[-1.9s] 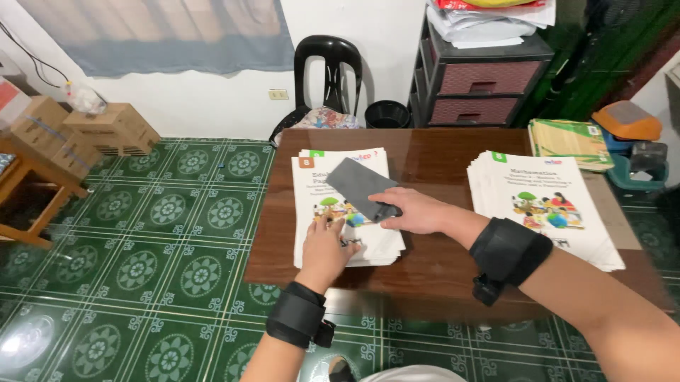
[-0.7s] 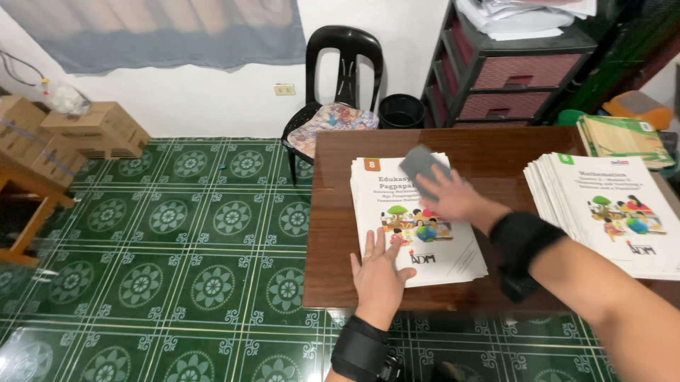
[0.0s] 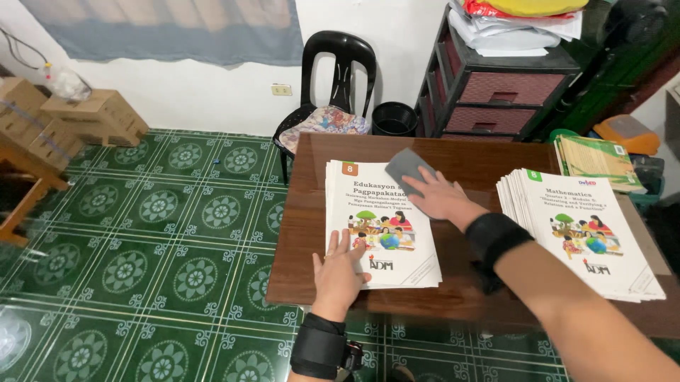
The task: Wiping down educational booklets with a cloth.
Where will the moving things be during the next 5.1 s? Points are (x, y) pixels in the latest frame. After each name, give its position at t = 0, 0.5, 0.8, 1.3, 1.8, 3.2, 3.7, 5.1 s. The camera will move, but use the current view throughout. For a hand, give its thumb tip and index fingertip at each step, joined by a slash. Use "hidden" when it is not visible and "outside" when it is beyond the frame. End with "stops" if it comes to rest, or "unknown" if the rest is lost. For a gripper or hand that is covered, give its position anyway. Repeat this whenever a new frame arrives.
gray folded cloth: (410, 174) (409, 240) (430, 262) (466, 238) (408, 203) (353, 244) (394, 193) (412, 201)
Edukasyon sa Pagpapakatao booklet with brown 8 tab: (385, 223) (385, 223) (378, 223) (389, 228) (352, 230) (364, 223) (312, 235) (354, 216)
left hand: (367, 280)/(364, 244) (367, 279)/(365, 244) (361, 277)/(361, 243) (394, 284)/(401, 270) (325, 254)/(321, 262) (327, 258)/(321, 267) (269, 267)/(265, 262) (325, 241)/(295, 220)
right hand: (408, 200)/(402, 179) (426, 274)/(408, 251) (459, 291)/(437, 275) (482, 267)/(471, 245) (431, 232)/(419, 209) (367, 285)/(351, 255) (392, 222)/(388, 198) (396, 253)/(404, 216)

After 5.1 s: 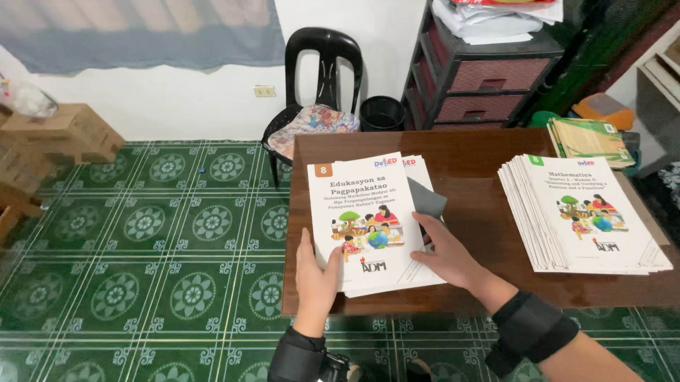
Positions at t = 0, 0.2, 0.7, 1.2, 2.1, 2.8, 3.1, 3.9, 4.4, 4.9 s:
gray folded cloth: (427, 199) (427, 199) (427, 199) (427, 199) (427, 199) (427, 199) (427, 199) (427, 199) (402, 208) (363, 175)
Edukasyon sa Pagpapakatao booklet with brown 8 tab: (365, 221) (362, 220) (392, 205) (498, 204) (567, 208) (559, 212) (585, 210) stops
left hand: (338, 249)/(303, 230) (341, 244)/(309, 227) (379, 235)/(338, 210) (510, 235)/(479, 204) (559, 222)/(553, 202) (558, 227)/(552, 205) (578, 221)/(566, 195) (445, 255)/(423, 226) (398, 291)/(378, 247) (397, 288)/(378, 248)
right hand: (412, 255)/(415, 215) (411, 254)/(413, 215) (461, 249)/(459, 199) (597, 247)/(597, 196) (661, 228)/(665, 192) (634, 234)/(638, 203) (648, 217)/(657, 181) (488, 245)/(471, 197) (401, 236)/(389, 194) (363, 205)/(353, 177)

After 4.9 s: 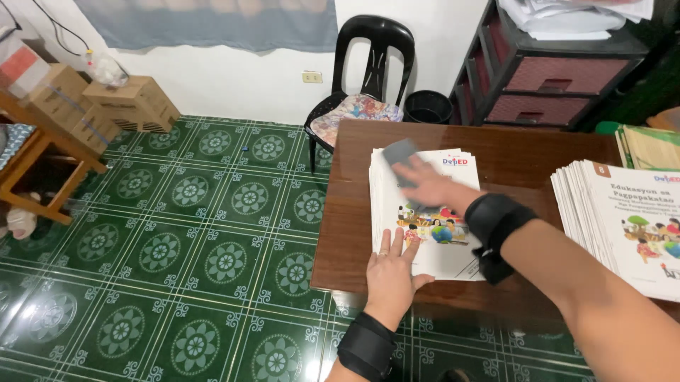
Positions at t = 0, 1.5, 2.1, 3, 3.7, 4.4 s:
gray folded cloth: (406, 166) (539, 231) (451, 207) (420, 166) (443, 220) (471, 231)
Mathematics booklet with green 9 tab: (430, 214) (464, 212) (387, 219) (390, 217) (376, 224) (432, 206)
left hand: (431, 280)/(416, 238) (426, 271)/(440, 238) (384, 258)/(374, 257) (384, 253)/(377, 251) (369, 266)/(359, 258) (396, 272)/(432, 243)
right hand: (402, 195)/(395, 166) (552, 265)/(542, 232) (473, 226)/(459, 200) (406, 190)/(408, 163) (442, 248)/(433, 220) (493, 176)/(464, 181)

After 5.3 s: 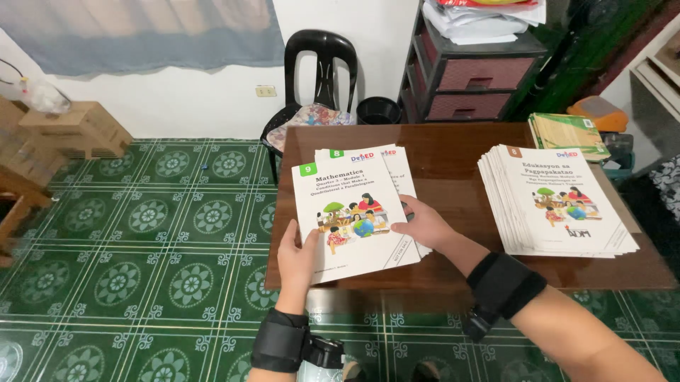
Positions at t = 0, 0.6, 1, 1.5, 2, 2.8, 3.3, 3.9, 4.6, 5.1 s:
gray folded cloth: (395, 216) (395, 216) (395, 216) (395, 216) (395, 216) (395, 216) (395, 216) (390, 215) (364, 181) (377, 186)
Mathematics booklet with green 9 tab: (355, 214) (431, 187) (527, 185) (566, 198) (550, 199) (571, 197) (565, 195) stops
left hand: (315, 231)/(293, 222) (413, 214)/(388, 187) (516, 209)/(501, 177) (562, 213)/(548, 187) (547, 223)/(533, 198) (536, 212)/(530, 187) (470, 218)/(459, 188) (382, 256)/(357, 227) (381, 269)/(354, 230) (382, 271)/(355, 232)
right hand: (393, 228)/(395, 198) (495, 208)/(491, 176) (594, 212)/(591, 179) (627, 220)/(624, 194) (606, 221)/(609, 196) (608, 207)/(602, 180) (504, 214)/(489, 180) (402, 228)/(389, 190) (366, 189)/(348, 162) (379, 207)/(365, 183)

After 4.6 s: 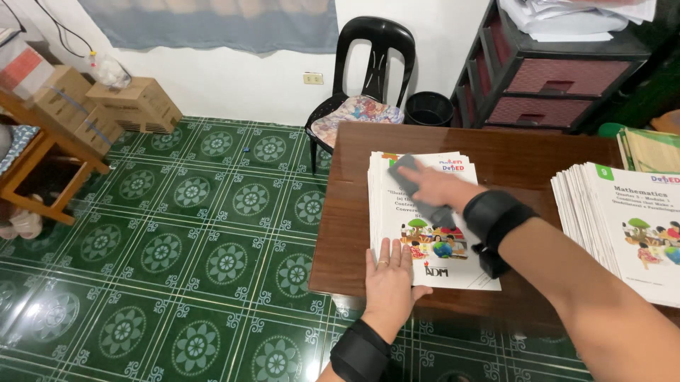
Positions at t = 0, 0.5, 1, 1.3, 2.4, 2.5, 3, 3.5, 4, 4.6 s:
gray folded cloth: (416, 189) (430, 196) (450, 201) (453, 184) (522, 241) (516, 234) (429, 227) (403, 195) (391, 243) (439, 208)
Mathematics booklet with green 8 tab: (436, 220) (436, 220) (436, 220) (436, 220) (472, 210) (455, 199) (407, 237) (401, 236) (410, 236) (365, 232)
left hand: (429, 292)/(403, 246) (430, 295)/(405, 247) (421, 299)/(403, 252) (421, 300)/(403, 252) (441, 279)/(444, 255) (417, 261)/(411, 241) (357, 259)/(353, 264) (364, 261)/(359, 271) (364, 262)/(359, 274) (313, 261)/(307, 255)
right hand: (418, 200)/(402, 167) (430, 220)/(418, 193) (460, 229)/(445, 202) (452, 205)/(442, 177) (538, 275)/(529, 244) (528, 263)/(517, 230) (434, 262)/(420, 231) (411, 223)/(395, 193) (406, 282)/(380, 251) (435, 236)/(431, 208)

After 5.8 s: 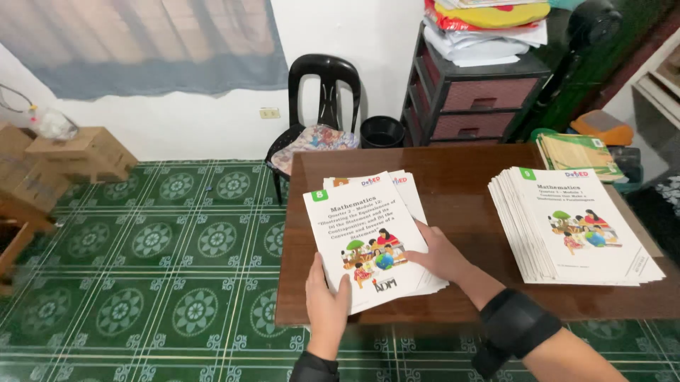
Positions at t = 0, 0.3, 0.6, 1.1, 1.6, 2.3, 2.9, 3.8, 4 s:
Mathematics booklet with green 8 tab: (369, 240) (365, 240) (389, 229) (516, 211) (621, 206) (597, 220) (601, 220) (609, 223) (609, 223)
left hand: (345, 278)/(316, 255) (341, 273)/(315, 249) (357, 256)/(334, 231) (480, 234)/(456, 202) (593, 229)/(574, 201) (568, 237)/(557, 217) (574, 242)/(556, 210) (490, 258)/(478, 230) (433, 275)/(419, 247)
right hand: (408, 256)/(411, 219) (407, 255)/(414, 221) (434, 247)/(436, 214) (559, 239)/(559, 201) (656, 235)/(659, 201) (630, 233)/(622, 215) (640, 229)/(646, 205) (526, 239)/(514, 217) (488, 250)/(473, 224)

